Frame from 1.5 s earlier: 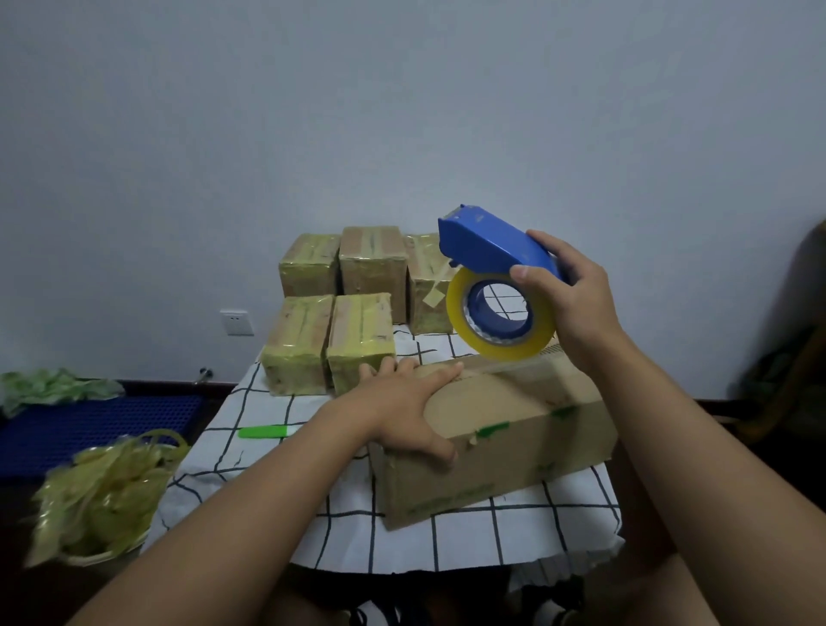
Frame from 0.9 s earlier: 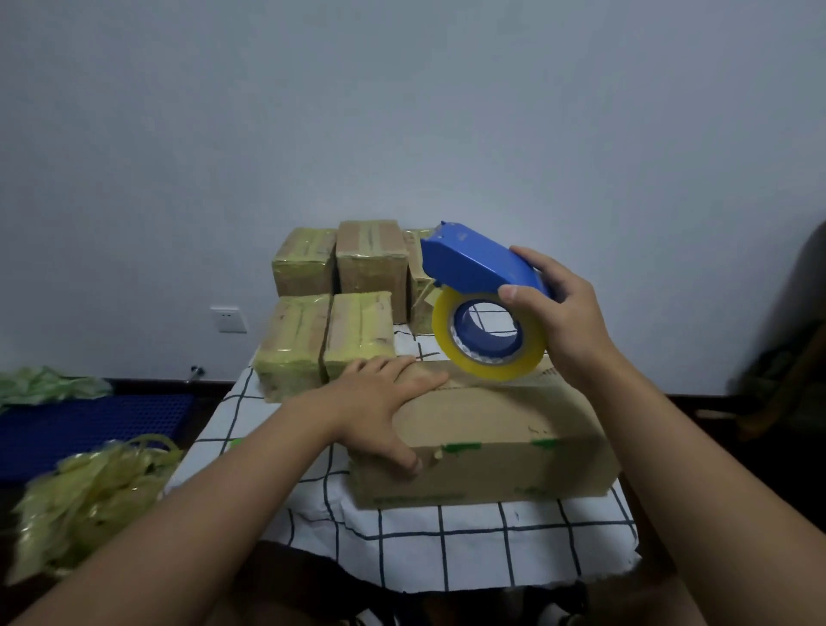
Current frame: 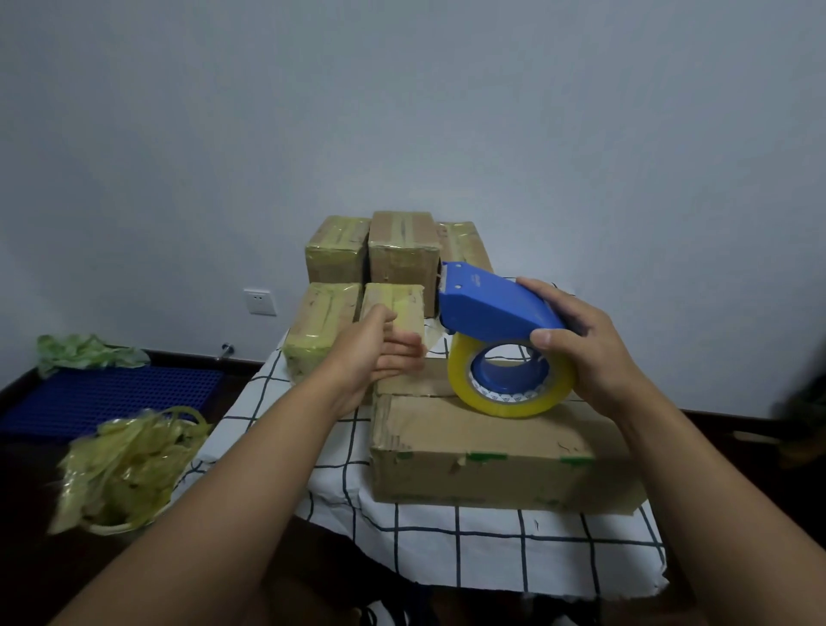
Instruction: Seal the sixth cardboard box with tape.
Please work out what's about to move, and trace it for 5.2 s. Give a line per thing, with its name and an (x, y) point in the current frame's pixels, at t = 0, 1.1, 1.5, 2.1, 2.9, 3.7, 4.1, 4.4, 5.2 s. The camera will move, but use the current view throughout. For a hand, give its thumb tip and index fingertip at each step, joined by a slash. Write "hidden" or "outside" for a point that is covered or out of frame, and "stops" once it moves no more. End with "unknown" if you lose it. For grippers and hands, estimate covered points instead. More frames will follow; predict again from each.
blue tape dispenser with yellow tape roll: (503, 336) (510, 347) (499, 352) (484, 361) (484, 360) (483, 358) (485, 361) (476, 352) (537, 356)
left hand: (393, 319)/(423, 346) (361, 344)/(358, 351) (364, 376)/(360, 377) (367, 402)/(363, 407) (363, 395)/(372, 397) (366, 388)/(367, 383) (442, 439)/(382, 372) (410, 410)/(385, 363) (424, 402)/(401, 350)
right hand: (535, 335)/(515, 286) (525, 343)/(494, 293) (498, 343)/(469, 300) (475, 351)/(449, 315) (473, 344)/(449, 312) (469, 344)/(450, 311) (470, 347)/(455, 310) (460, 340)/(446, 302) (517, 344)/(499, 313)

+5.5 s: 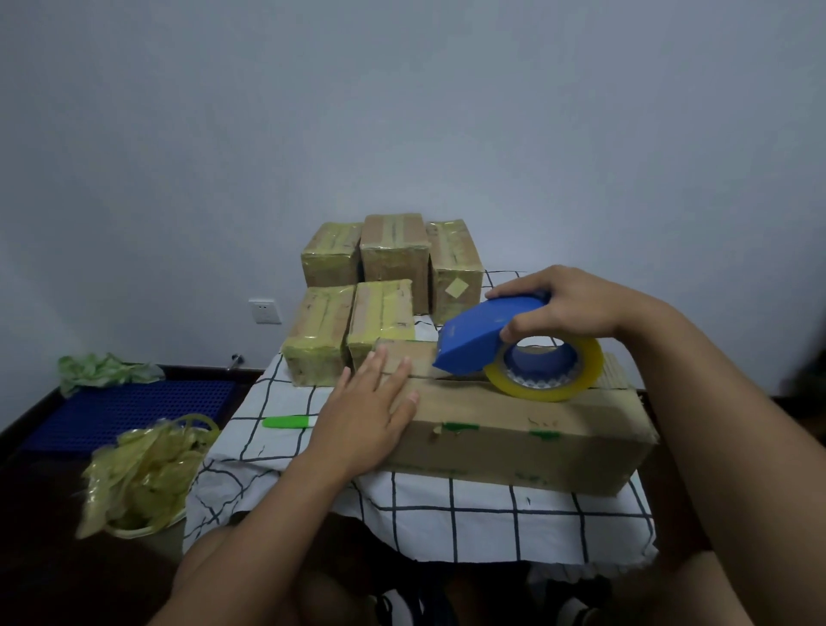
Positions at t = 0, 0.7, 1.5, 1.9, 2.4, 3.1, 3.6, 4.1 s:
blue tape dispenser with yellow tape roll: (519, 342) (514, 345) (529, 343) (581, 350) stops
left hand: (412, 390)/(406, 350) (446, 411)/(421, 377) (485, 415)/(435, 357) (486, 421)/(451, 361) (487, 418)/(464, 363) (491, 424)/(439, 363) (527, 430)/(481, 363) (554, 439)/(504, 352)
right hand: (499, 328)/(481, 301) (495, 329)/(477, 300) (515, 328)/(497, 299) (562, 336)/(541, 303) (563, 334)/(541, 302) (562, 333)/(543, 304) (557, 337)/(541, 304) (555, 331)/(538, 302)

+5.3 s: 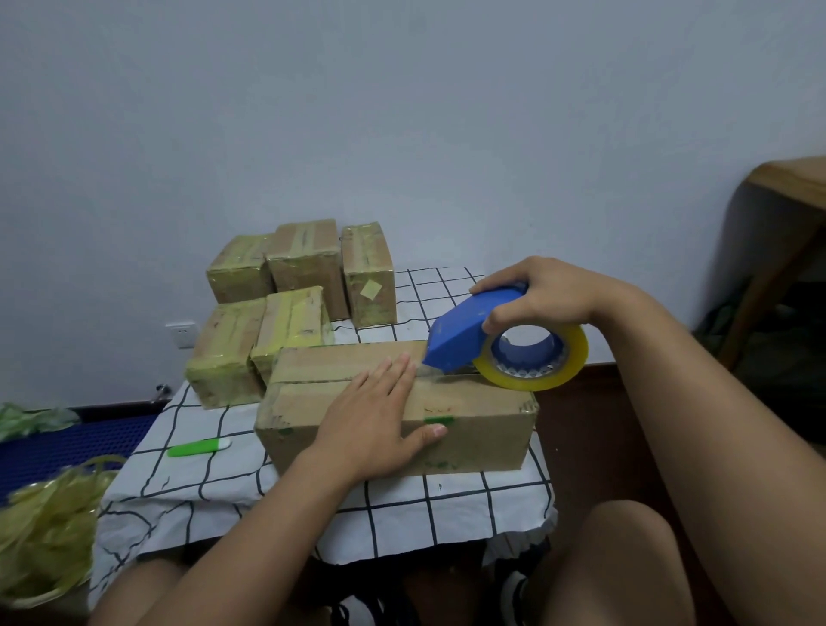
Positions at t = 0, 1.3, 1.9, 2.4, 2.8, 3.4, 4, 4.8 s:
blue tape dispenser with yellow tape roll: (505, 334) (555, 347) (558, 349) (582, 351) (626, 364) (627, 383) (609, 378) (591, 387)
long brown cardboard box: (398, 408) (395, 410) (393, 408) (395, 410) (406, 407) (411, 405) (418, 405) (422, 395)
left hand: (444, 421)/(417, 350) (487, 415)/(459, 351) (556, 423)/(480, 353) (541, 402)/(490, 344) (545, 396)/(515, 346) (543, 400)/(522, 347) (534, 441)/(538, 357) (550, 445)/(533, 384)
right hand: (485, 320)/(469, 292) (548, 337)/(526, 305) (547, 341)/(532, 300) (577, 347)/(561, 312) (619, 356)/(603, 318) (630, 373)/(613, 337) (588, 372)/(567, 347) (577, 374)/(589, 338)

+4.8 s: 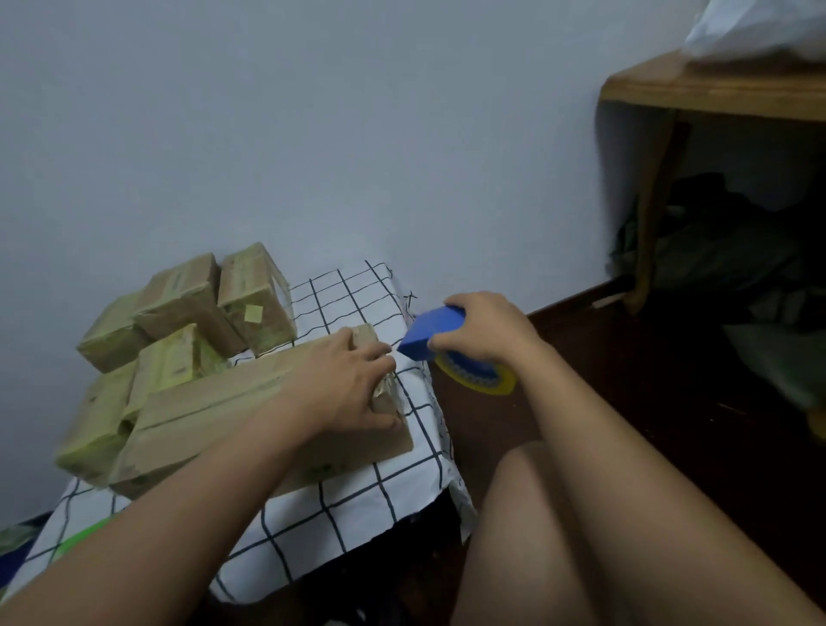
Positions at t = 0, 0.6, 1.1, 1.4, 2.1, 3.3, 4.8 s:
blue tape dispenser with yellow tape roll: (454, 348) (408, 305) (380, 313) (388, 299) (319, 281) (301, 298) (273, 303)
long brown cardboard box: (265, 413) (244, 423) (234, 422) (227, 421) (228, 434) (217, 433) (244, 416)
left hand: (408, 421)/(395, 363) (402, 398)/(378, 383) (401, 394)/(382, 369) (393, 401)/(369, 329) (327, 420)/(275, 358) (206, 527)/(206, 418) (281, 445)/(277, 391)
right hand: (431, 340)/(446, 300) (396, 298)/(429, 267) (372, 317)/(400, 287) (375, 292)/(407, 266) (305, 276)/(343, 235) (285, 295)/(333, 249) (264, 292)/(297, 243)

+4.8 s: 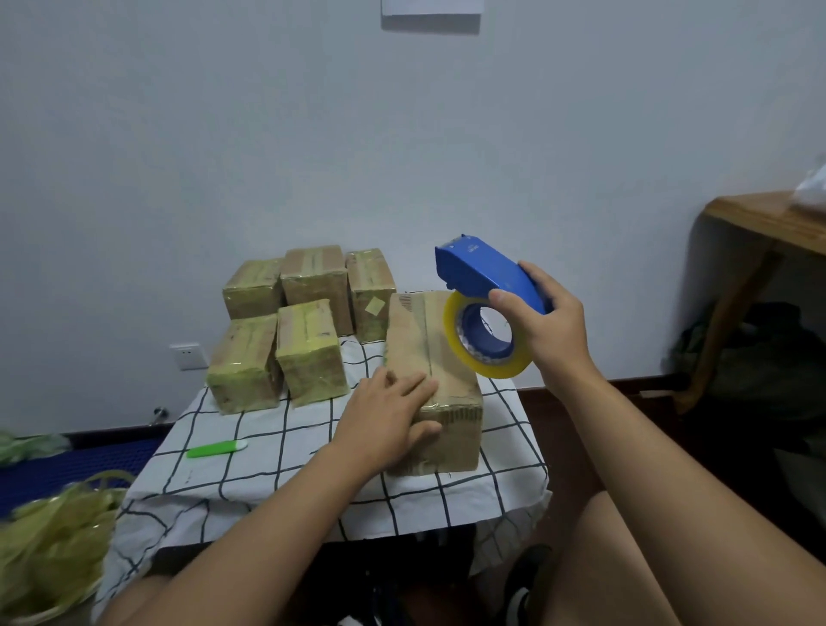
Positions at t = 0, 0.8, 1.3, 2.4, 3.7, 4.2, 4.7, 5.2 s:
blue tape dispenser with yellow tape roll: (488, 299) (466, 328) (463, 332) (460, 336) (440, 354) (516, 377) (513, 371) (515, 383)
left hand: (443, 416)/(437, 372) (415, 310)/(429, 315) (399, 305)/(396, 257) (394, 310)/(399, 299) (368, 360)/(374, 353) (383, 388)/(380, 389) (374, 374)/(374, 380) (380, 391)/(381, 398)
right hand: (495, 290)/(518, 261) (488, 305)/(474, 288) (488, 308)/(458, 299) (478, 315)/(466, 296) (449, 349)/(439, 300) (513, 370)/(492, 328) (515, 365)/(493, 321) (508, 377)/(488, 336)

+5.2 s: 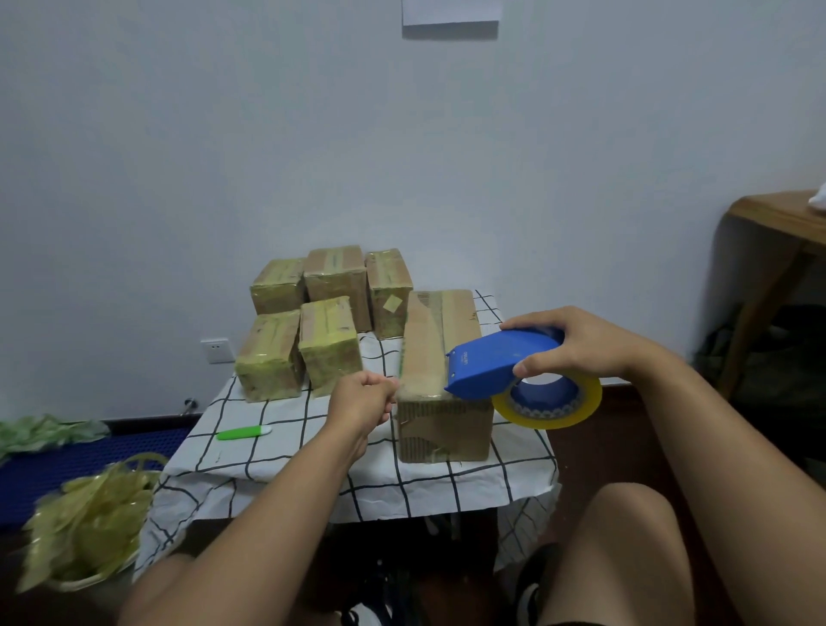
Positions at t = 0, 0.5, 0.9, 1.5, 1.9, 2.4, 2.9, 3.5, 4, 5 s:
blue tape dispenser with yellow tape roll: (523, 373) (523, 380) (524, 377) (525, 382) (520, 384) (505, 387) (533, 392) (548, 407) (547, 406) (572, 412)
left hand: (395, 381)/(396, 387) (396, 386)/(395, 395) (392, 388)/(396, 395) (403, 390)/(406, 377) (410, 414)/(414, 386) (418, 419)/(423, 380) (424, 412)/(424, 389) (426, 427)/(446, 386) (454, 425)/(453, 389) (487, 407)/(474, 389)
right hand: (515, 367)/(498, 329) (513, 374)/(496, 335) (515, 372)/(500, 333) (515, 374)/(500, 338) (512, 379)/(498, 341) (497, 378)/(485, 341) (528, 383)/(514, 347) (540, 399)/(527, 361) (547, 404)/(529, 360) (551, 394)/(558, 364)

